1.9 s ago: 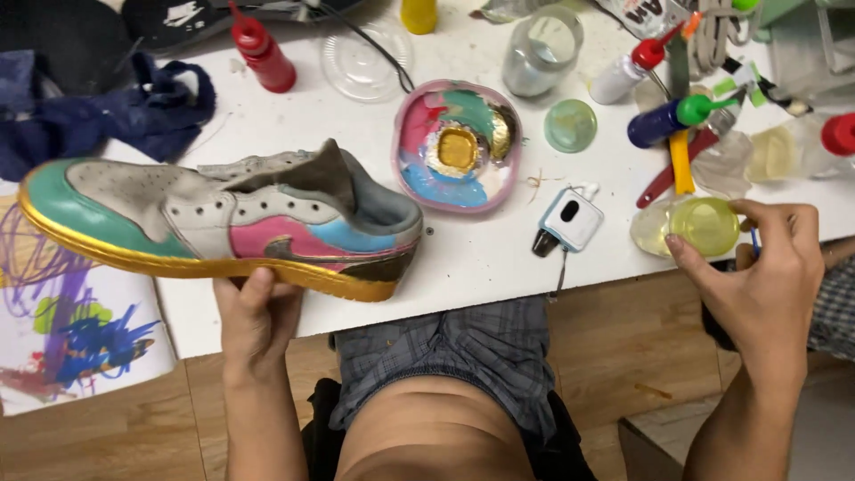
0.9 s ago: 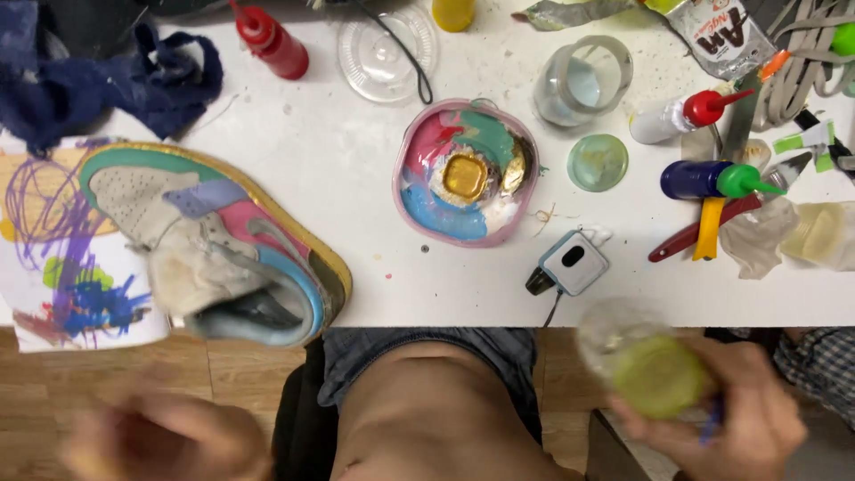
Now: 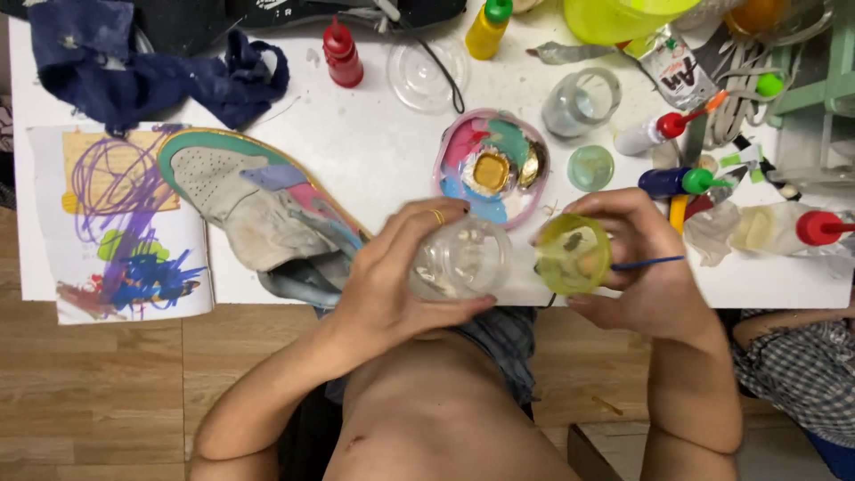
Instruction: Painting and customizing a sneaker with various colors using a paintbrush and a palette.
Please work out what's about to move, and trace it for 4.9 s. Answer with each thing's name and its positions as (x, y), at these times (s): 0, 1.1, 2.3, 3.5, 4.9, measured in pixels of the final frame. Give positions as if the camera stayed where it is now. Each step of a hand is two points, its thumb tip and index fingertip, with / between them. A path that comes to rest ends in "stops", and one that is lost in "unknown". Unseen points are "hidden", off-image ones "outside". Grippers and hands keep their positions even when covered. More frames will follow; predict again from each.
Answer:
small clear jar of yellowish liquid: (461, 261) (440, 209) (382, 189) (364, 186) (438, 182)
yellow-green jar lid: (572, 254) (510, 217) (459, 194) hidden (523, 189)
thin blue paintbrush: (641, 263) (563, 225) (490, 234) (472, 252) (587, 217)
left hand: (491, 306)/(460, 217) (458, 244)/(458, 157) (417, 222)/(357, 152) (402, 226)/(323, 149) (420, 216)/(439, 144)
right hand: (561, 304)/(578, 220) (495, 262)/(517, 186) (521, 195)/(447, 175) (517, 206)/(435, 190) (509, 219)/(532, 158)

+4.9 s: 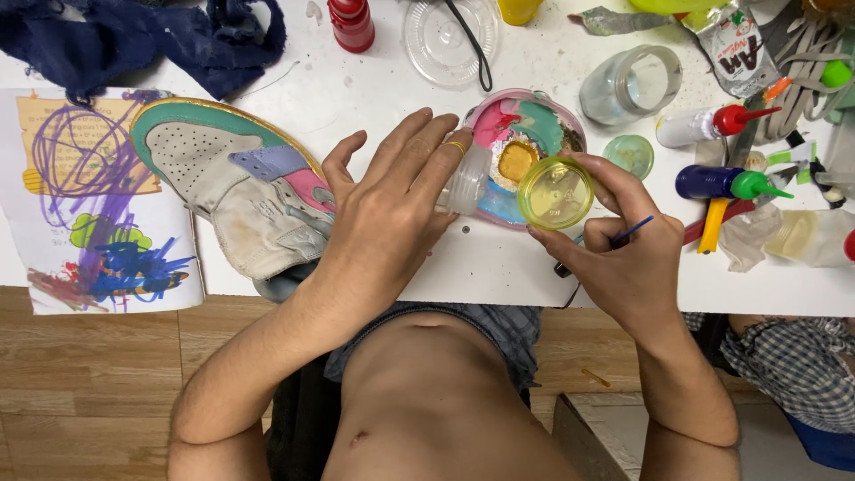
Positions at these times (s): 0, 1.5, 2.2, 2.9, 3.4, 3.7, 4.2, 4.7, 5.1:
multicolored painted sneaker: (247, 194) (247, 194) (247, 194) (247, 194) (274, 210) (292, 218) (312, 245) (313, 222) (300, 226)
small clear jar of yellowish liquid: (457, 179) (385, 113) (399, 114) stops
yellow-green jar lid: (556, 194) (401, 107) stops
thin blue paintbrush: (628, 232) (628, 222) (578, 220) (589, 227) (573, 221) (585, 224) (606, 212) (552, 240) (423, 275)
left hand: (434, 216)/(464, 138) (397, 162)/(392, 72) (314, 137)/(266, 14) (313, 325)/(250, 220) (316, 309)/(267, 253) (344, 257)/(262, 256) (313, 200)/(280, 226) (265, 115)/(249, 161) (268, 114)/(258, 159)
right hand: (535, 225)/(571, 158) (630, 222)/(579, 204) (547, 211)/(536, 205) (552, 217)/(548, 219) (544, 204)/(535, 215) (546, 204)/(535, 214) (577, 198)/(563, 209) (606, 246)/(574, 245) (407, 297)/(400, 287)

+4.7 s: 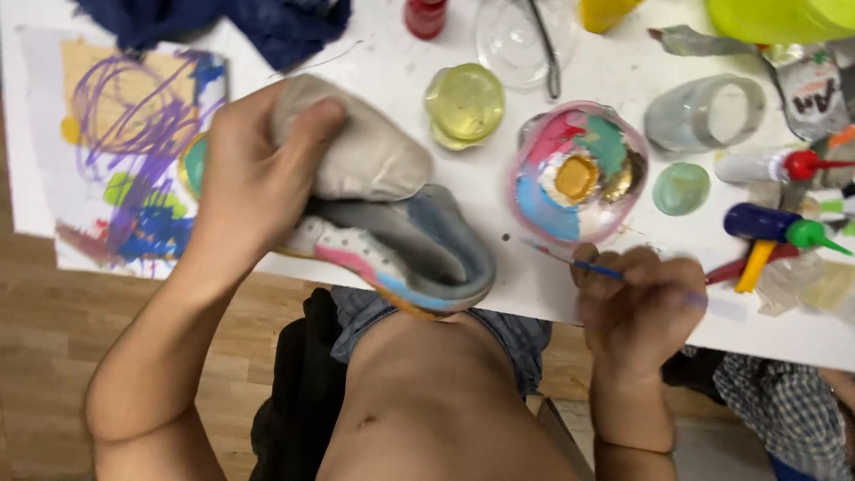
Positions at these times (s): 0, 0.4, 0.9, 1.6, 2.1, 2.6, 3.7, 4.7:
multicolored painted sneaker: (354, 214) (342, 220) (346, 227) (366, 240) (349, 227) stops
thin blue paintbrush: (608, 271) (472, 291) (489, 300) (504, 398) (464, 403) (456, 394) (457, 395) (472, 406)
left hand: (334, 103)/(311, 150) (343, 105)/(323, 150) (99, 302)/(107, 266) (303, 351)/(313, 264) (280, 321)/(276, 243) (283, 317)/(274, 245) (275, 322)/(275, 245) (286, 326)/(279, 240)
right hand: (669, 288)/(630, 280) (453, 311)/(447, 300) (473, 326)/(464, 309) (497, 403)/(498, 387) (480, 418)/(453, 390) (465, 401)/(440, 379) (448, 399)/(429, 373) (456, 394)/(446, 389)

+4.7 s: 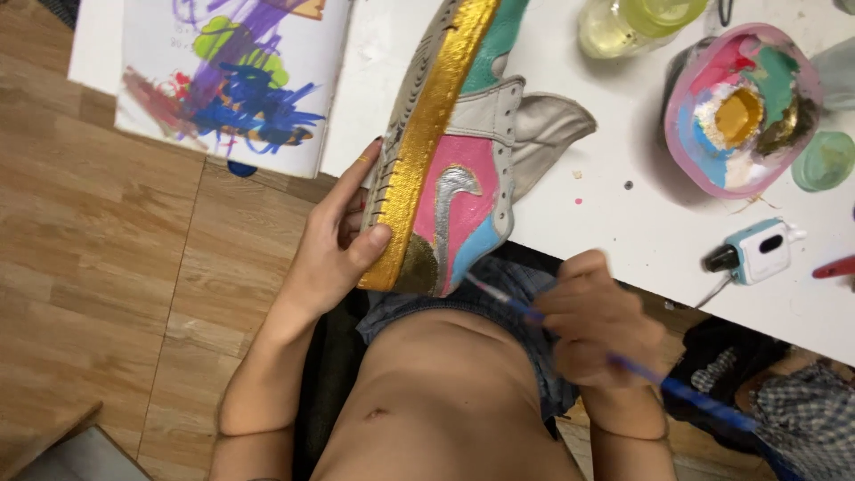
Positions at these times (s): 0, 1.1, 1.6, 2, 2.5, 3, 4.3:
multicolored painted sneaker: (454, 147) hidden hidden hidden (485, 121) (452, 137) (447, 137)
thin blue paintbrush: (608, 353) (819, 203) (809, 200) (798, 203) (740, 293) (569, 336) (616, 334)
right hand: (599, 331)/(560, 338) (790, 170)/(766, 162) (788, 169)/(757, 167) (782, 182)/(753, 178) (797, 310)/(748, 303) (562, 342)/(562, 326) (596, 323)/(560, 311)

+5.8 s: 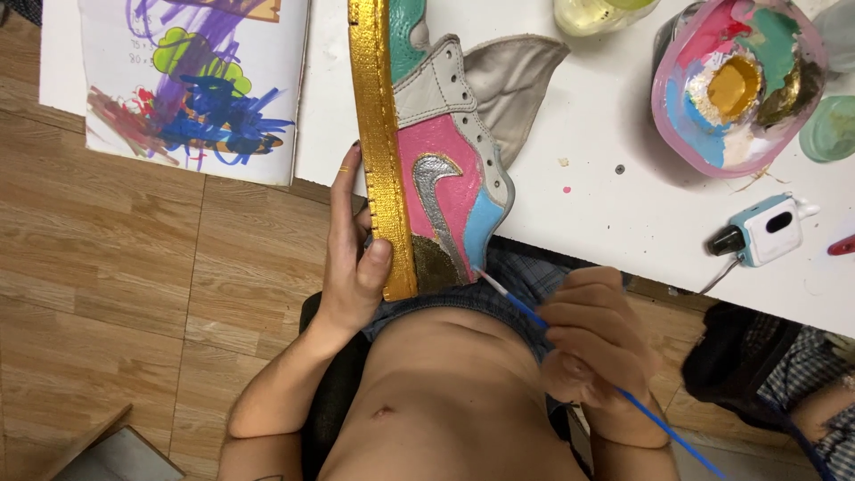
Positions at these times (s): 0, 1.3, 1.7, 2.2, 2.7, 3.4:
thin blue paintbrush: (598, 374) (588, 365) (605, 374) (585, 378) (538, 372) (527, 379)
right hand: (571, 357)/(558, 335) (565, 346)/(565, 336) (583, 359)/(573, 339) (567, 359)/(558, 345) (523, 352)/(535, 347) (509, 365)/(517, 351)

